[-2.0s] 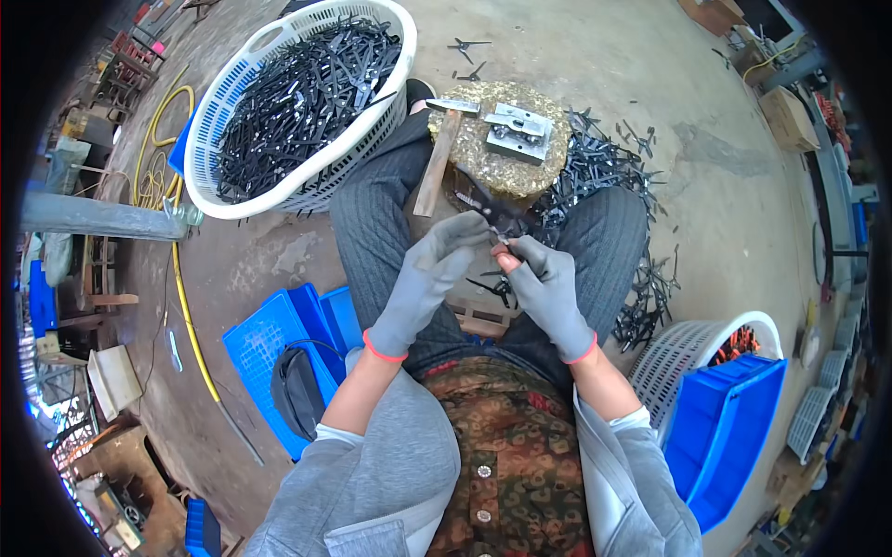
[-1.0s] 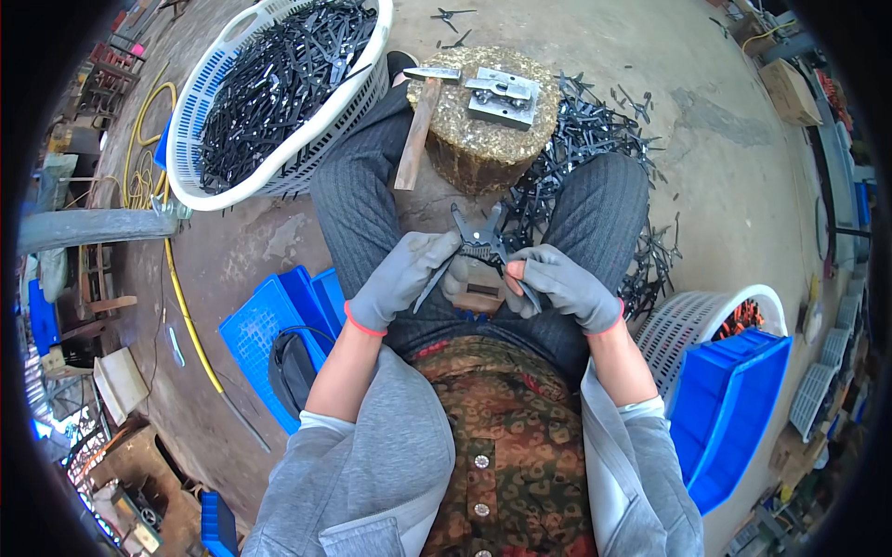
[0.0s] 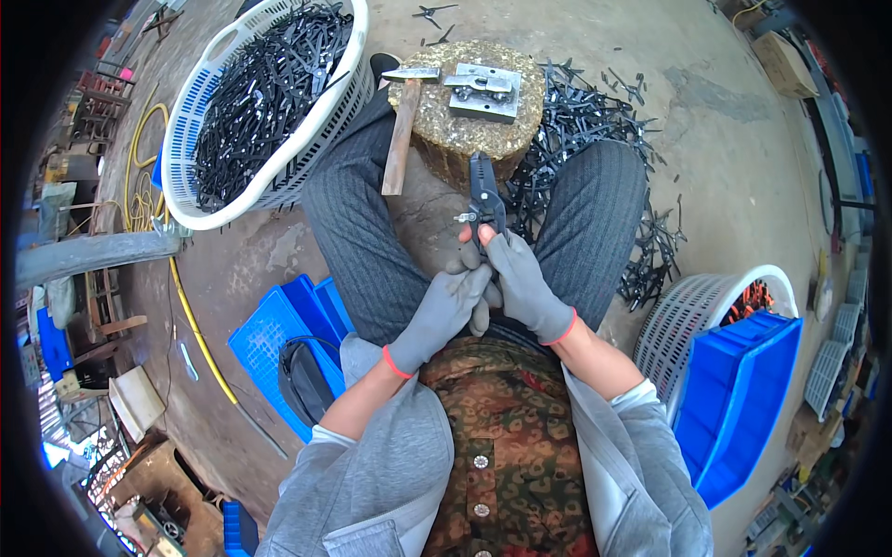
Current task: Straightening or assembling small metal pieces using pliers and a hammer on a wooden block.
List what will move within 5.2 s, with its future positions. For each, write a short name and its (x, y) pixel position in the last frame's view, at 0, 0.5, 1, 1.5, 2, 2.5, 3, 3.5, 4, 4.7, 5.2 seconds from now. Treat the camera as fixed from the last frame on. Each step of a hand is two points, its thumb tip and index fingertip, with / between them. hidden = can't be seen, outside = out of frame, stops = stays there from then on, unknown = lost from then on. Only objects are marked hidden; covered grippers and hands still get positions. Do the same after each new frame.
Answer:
black wire stripper pliers: (486, 209) (486, 217) (467, 229) (471, 223) (462, 220) hidden hidden hidden hidden hidden hidden
black wire stripper pliers: hidden hidden hidden hidden hidden (240, 123) (466, 182) (501, 190) (494, 201) (469, 225) (474, 200)
left hand: (488, 272)/(492, 282) (459, 248)/(478, 232) (443, 242)/(463, 244) (448, 232)/(469, 241) (452, 227)/(468, 243) (229, 131)/(236, 136) (441, 170)/(447, 191) (452, 229)/(461, 260) (445, 234)/(456, 232) (452, 235)/(473, 242) (455, 213)/(479, 217)
right hand: (486, 229)/(459, 237) (492, 235)/(468, 256) (467, 247)/(463, 277) (467, 248)/(468, 276) (461, 242)/(467, 273) (495, 202)/(479, 221) (483, 193)/(480, 222) (520, 197)/(471, 200) (507, 209)/(490, 242) (465, 246)/(466, 272) (478, 218)/(476, 247)

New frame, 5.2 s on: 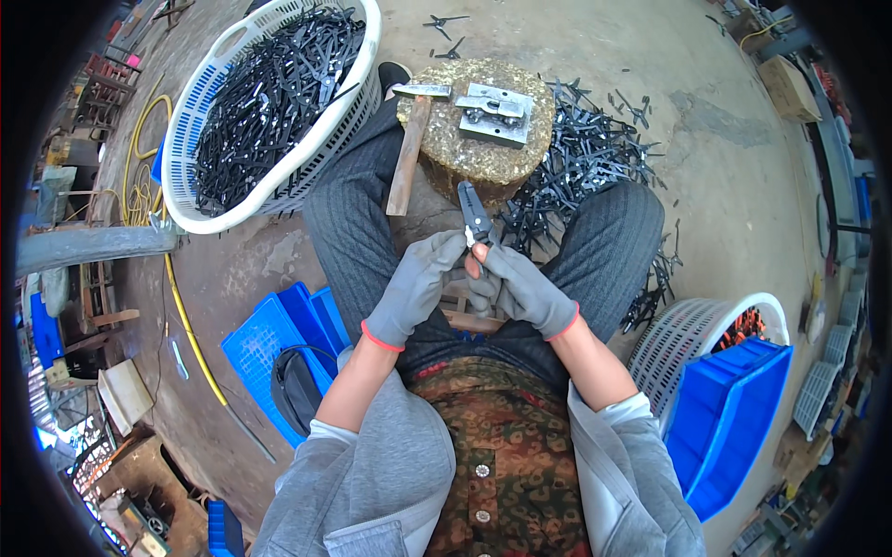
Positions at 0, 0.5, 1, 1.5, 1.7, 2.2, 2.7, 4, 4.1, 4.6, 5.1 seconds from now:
black wire stripper pliers: (478, 227) (566, 50) (524, 134) (259, 150) hidden hidden hidden hidden hidden hidden hidden
black wire stripper pliers: (322, 81) (322, 81) (322, 81) (322, 81) (322, 81) (315, 77) (403, 208) (478, 229) (471, 233) (452, 255) (467, 227)
left hand: (460, 240)/(481, 243) (431, 240)/(454, 239) (415, 212)/(443, 210) (268, 153)/(277, 144) (250, 174)/(251, 167) (338, 87)/(339, 88) (382, 263)/(399, 239) (469, 265)/(464, 226) (472, 263)/(470, 229) (444, 261)/(459, 258) (440, 229)/(449, 235)
right hand: (482, 246)/(478, 273) (547, 68)/(557, 96) (525, 159)/(526, 190) (472, 243)/(468, 240) (474, 245)/(466, 252) (487, 263)/(479, 267) (513, 199)/(478, 225) (487, 239)/(464, 254) (482, 249)/(462, 266) (458, 284)/(453, 308) (477, 237)/(472, 265)

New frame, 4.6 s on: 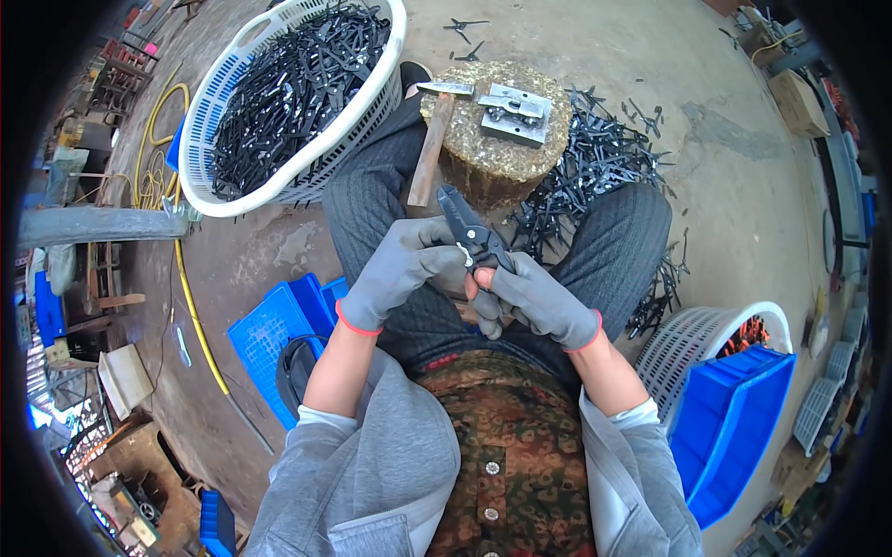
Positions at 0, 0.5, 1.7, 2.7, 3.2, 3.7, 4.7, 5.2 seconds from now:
black wire stripper pliers: (475, 240) (489, 215) (535, 137) (557, 106) (514, 167) hidden hidden hidden
left hand: (465, 248)/(478, 247) (461, 219)/(468, 226) (426, 202)/(448, 210) (421, 193)/(443, 204) (421, 164)/(446, 161) (342, 150)/(363, 155) (390, 190)/(393, 172) (451, 227)/(459, 216)
right hand: (478, 269)/(471, 294) (497, 228)/(491, 255) (541, 170)/(537, 199) (552, 133)/(554, 158) (514, 197)/(517, 229) (514, 201)/(502, 200) (607, 286)/(599, 285) (599, 234)/(602, 228)

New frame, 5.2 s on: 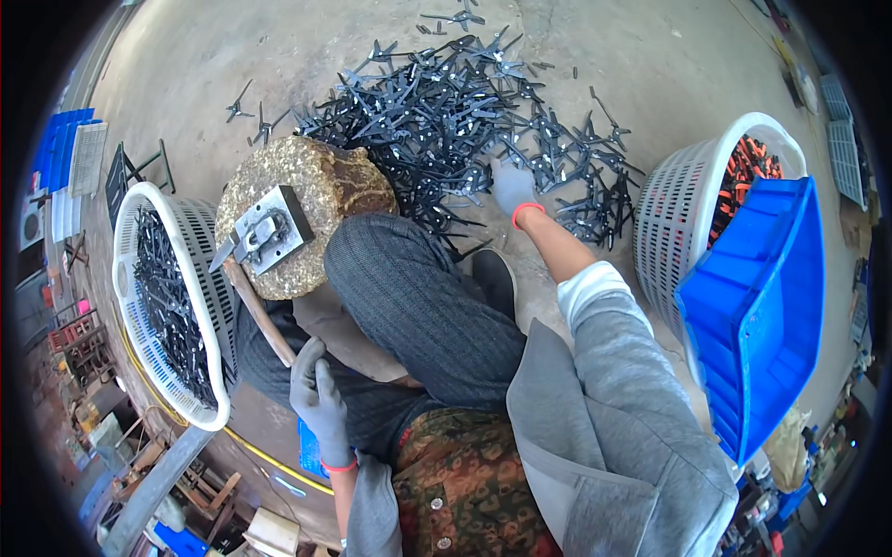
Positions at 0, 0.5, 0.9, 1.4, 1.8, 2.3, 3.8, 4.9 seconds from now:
black wire stripper pliers: hidden hidden (534, 167) (540, 193) (398, 413) (348, 371) (328, 388) hidden
left hand: (319, 364)/(318, 346) (331, 353)/(331, 334) (327, 355)/(326, 337) (323, 361)/(321, 337) (411, 431)/(400, 402) (334, 386)/(351, 374) (325, 406)/(345, 388) (163, 383)/(162, 366)
right hand: (498, 174)/(497, 164) (504, 183)/(514, 170) (529, 181)/(548, 177) (556, 202)/(557, 203) (403, 431)/(413, 418) (366, 386)/(389, 396) (337, 415)/(357, 425) (429, 311)/(414, 294)

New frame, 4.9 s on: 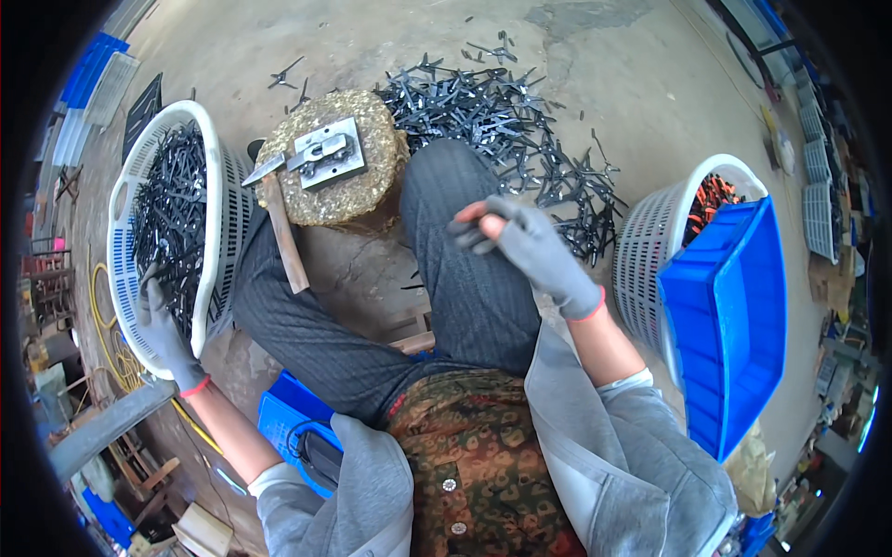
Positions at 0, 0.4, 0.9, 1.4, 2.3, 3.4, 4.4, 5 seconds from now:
black wire stripper pliers: hidden hidden (526, 184) (554, 180) (380, 281) (256, 273) (312, 259) (335, 302)
small black coil spring: hidden hidden hidden hidden hidden hidden (524, 195) (365, 315)
left hand: (150, 280)/(154, 265) (161, 234)/(157, 236) (191, 231)/(192, 221) (197, 208)/(183, 195) (364, 301)/(380, 291) (267, 273)/(240, 240) (279, 246)/(328, 222) (299, 291)/(348, 257)
right hand: (483, 220)/(460, 220) (544, 202)/(538, 204) (518, 189)/(528, 195) (567, 182)/(558, 191) (430, 318)/(431, 317) (576, 200)/(572, 200) (530, 194)/(515, 180) (374, 302)/(367, 297)

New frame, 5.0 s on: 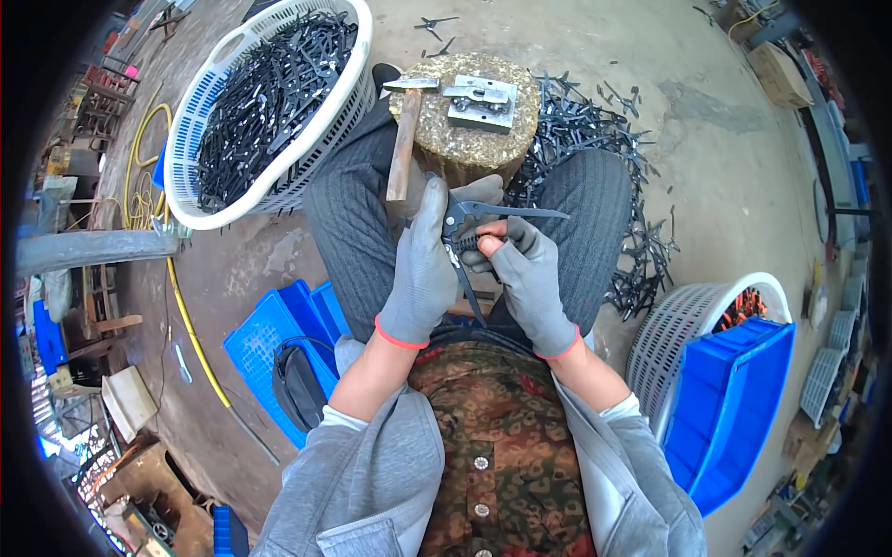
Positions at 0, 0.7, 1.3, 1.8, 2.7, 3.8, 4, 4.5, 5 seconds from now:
black wire stripper pliers: (454, 216) (464, 235) (460, 238) (459, 242) (492, 224) hidden hidden hidden hidden
small black coil spring: (468, 244) (470, 254) (463, 258) (462, 258) (494, 246) hidden hidden hidden hidden
left hand: (431, 187)/(485, 187) (447, 205)/(496, 205) (442, 206)/(493, 213) (443, 208)/(497, 227) (467, 251)/(465, 221) (402, 226)/(420, 235) (410, 218)/(424, 227) (265, 249)/(280, 246) (374, 292)/(373, 290)
right hand: (486, 236)/(477, 230) (477, 245)/(467, 237) (474, 251)/(459, 248) (467, 259)/(463, 261) (510, 232)/(522, 274) (523, 217)/(512, 242) (540, 194)/(527, 217) (539, 191)/(529, 212) (510, 192)/(509, 213)

